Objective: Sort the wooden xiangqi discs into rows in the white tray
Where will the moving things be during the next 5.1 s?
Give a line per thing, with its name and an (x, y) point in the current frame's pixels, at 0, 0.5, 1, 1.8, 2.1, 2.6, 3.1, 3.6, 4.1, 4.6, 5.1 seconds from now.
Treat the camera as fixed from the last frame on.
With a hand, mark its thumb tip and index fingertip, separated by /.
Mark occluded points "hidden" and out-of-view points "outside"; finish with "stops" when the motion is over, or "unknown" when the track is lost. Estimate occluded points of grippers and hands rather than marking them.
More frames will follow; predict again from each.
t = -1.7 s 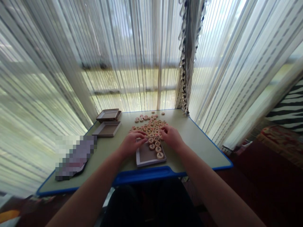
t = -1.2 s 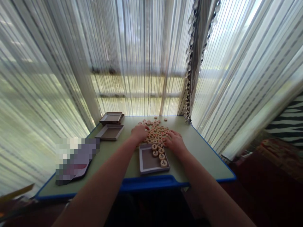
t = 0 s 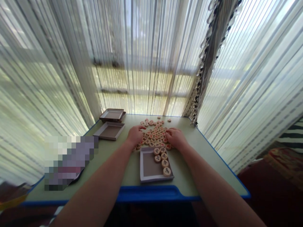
left hand: (140, 132)/(145, 129) (143, 132)/(146, 131) (145, 130)/(146, 129) (145, 132)/(148, 131) (146, 132)/(148, 132) (143, 132)/(143, 131) (147, 134)/(148, 133) (150, 134)/(152, 133) (151, 135)/(152, 133) (145, 131)/(148, 125) (140, 126)/(143, 125)
right hand: (166, 133)/(164, 132) (161, 138)/(160, 138) (162, 140)/(158, 141) (161, 139)/(161, 139) (161, 140)/(160, 139) (161, 138)/(159, 137) (160, 138)/(156, 139) (160, 138)/(159, 138) (161, 136)/(159, 133) (163, 139)/(163, 139) (162, 140)/(162, 139)

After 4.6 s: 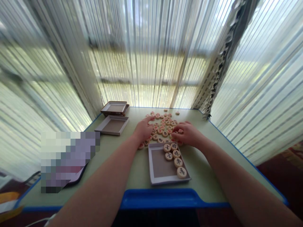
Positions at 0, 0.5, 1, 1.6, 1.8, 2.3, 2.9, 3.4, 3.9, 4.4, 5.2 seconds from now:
left hand: (152, 125)/(155, 118) (146, 119)/(150, 118) (146, 123)/(150, 120) (144, 117)/(146, 119) (141, 122)/(140, 123) (146, 127)/(146, 128) (159, 127)/(164, 124) (145, 121)/(147, 116) (149, 116)/(145, 114) (157, 117)/(155, 117) (169, 124)/(168, 125)
right hand: (173, 134)/(173, 133) (172, 134)/(172, 133) (173, 134)/(173, 131) (172, 135)/(171, 131) (173, 134)/(173, 132) (175, 133)/(173, 132) (174, 133)/(170, 131) (174, 133)/(167, 132) (176, 126)/(174, 120) (182, 126)/(179, 123) (184, 125)/(184, 116)

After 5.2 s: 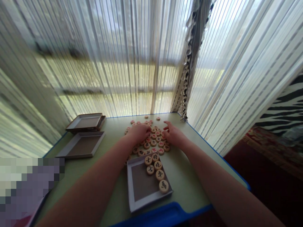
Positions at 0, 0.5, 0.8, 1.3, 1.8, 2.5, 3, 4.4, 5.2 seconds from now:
left hand: (150, 132)/(150, 133) (151, 132)/(150, 134) (148, 128)/(150, 128) (145, 134)/(144, 133) (144, 131)/(147, 131) (148, 133)/(147, 132) (144, 132)/(148, 133) (129, 127)/(133, 121) (137, 127)/(137, 122)
right hand: (164, 131)/(164, 122) (162, 133)/(159, 129) (163, 132)/(161, 125) (160, 134)/(157, 130) (155, 138)/(154, 134) (156, 137)/(156, 136) (155, 137)/(155, 135) (148, 134)/(147, 131) (151, 133)/(152, 135)

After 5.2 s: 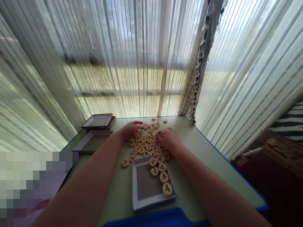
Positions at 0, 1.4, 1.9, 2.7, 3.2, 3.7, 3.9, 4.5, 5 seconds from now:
round wooden xiangqi disc: (153, 119) (153, 119) (153, 119) (153, 120) (152, 122) (151, 122) (150, 125) stops
right hand: (157, 134)/(158, 137) (161, 134)/(157, 133) (167, 129)/(165, 129) (152, 122)/(151, 122) (152, 123)/(151, 121) (152, 125)/(149, 123) (151, 126)/(149, 124) (152, 126)/(148, 127) (155, 128)/(151, 126)

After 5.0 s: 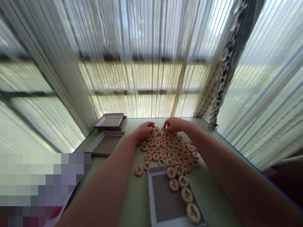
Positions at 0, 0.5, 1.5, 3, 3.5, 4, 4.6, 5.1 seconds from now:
left hand: (154, 130)/(156, 124) (155, 130)/(157, 127) (155, 130)/(157, 128) (156, 132)/(158, 127) (155, 127)/(155, 126) (178, 140)/(181, 138) (172, 140)/(178, 141) (173, 140)/(174, 140)
right hand: (169, 131)/(164, 128) (164, 130)/(162, 130) (167, 131)/(164, 129) (164, 125)/(160, 123) (183, 133)/(178, 130) (198, 151)/(193, 146) (200, 159)/(198, 152) (199, 158)/(193, 158)

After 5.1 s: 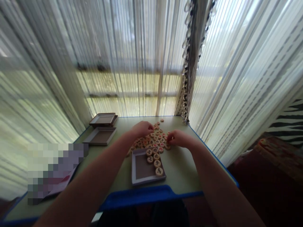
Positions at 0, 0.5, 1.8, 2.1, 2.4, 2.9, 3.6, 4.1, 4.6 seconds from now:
left hand: (152, 131)/(153, 132) (145, 138)/(150, 139) (138, 143)/(139, 143) (138, 144)/(141, 143) (139, 144)/(139, 144) (141, 144)/(142, 144) (139, 143)/(140, 143) (143, 141)/(142, 141) (140, 139)/(138, 132)
right hand: (170, 143)/(167, 144) (167, 149)/(165, 146) (152, 142)/(150, 142) (154, 142)/(151, 143) (156, 139)/(153, 140) (157, 140)/(152, 142) (158, 139)/(153, 141) (165, 132)/(159, 133) (161, 136)/(166, 130)

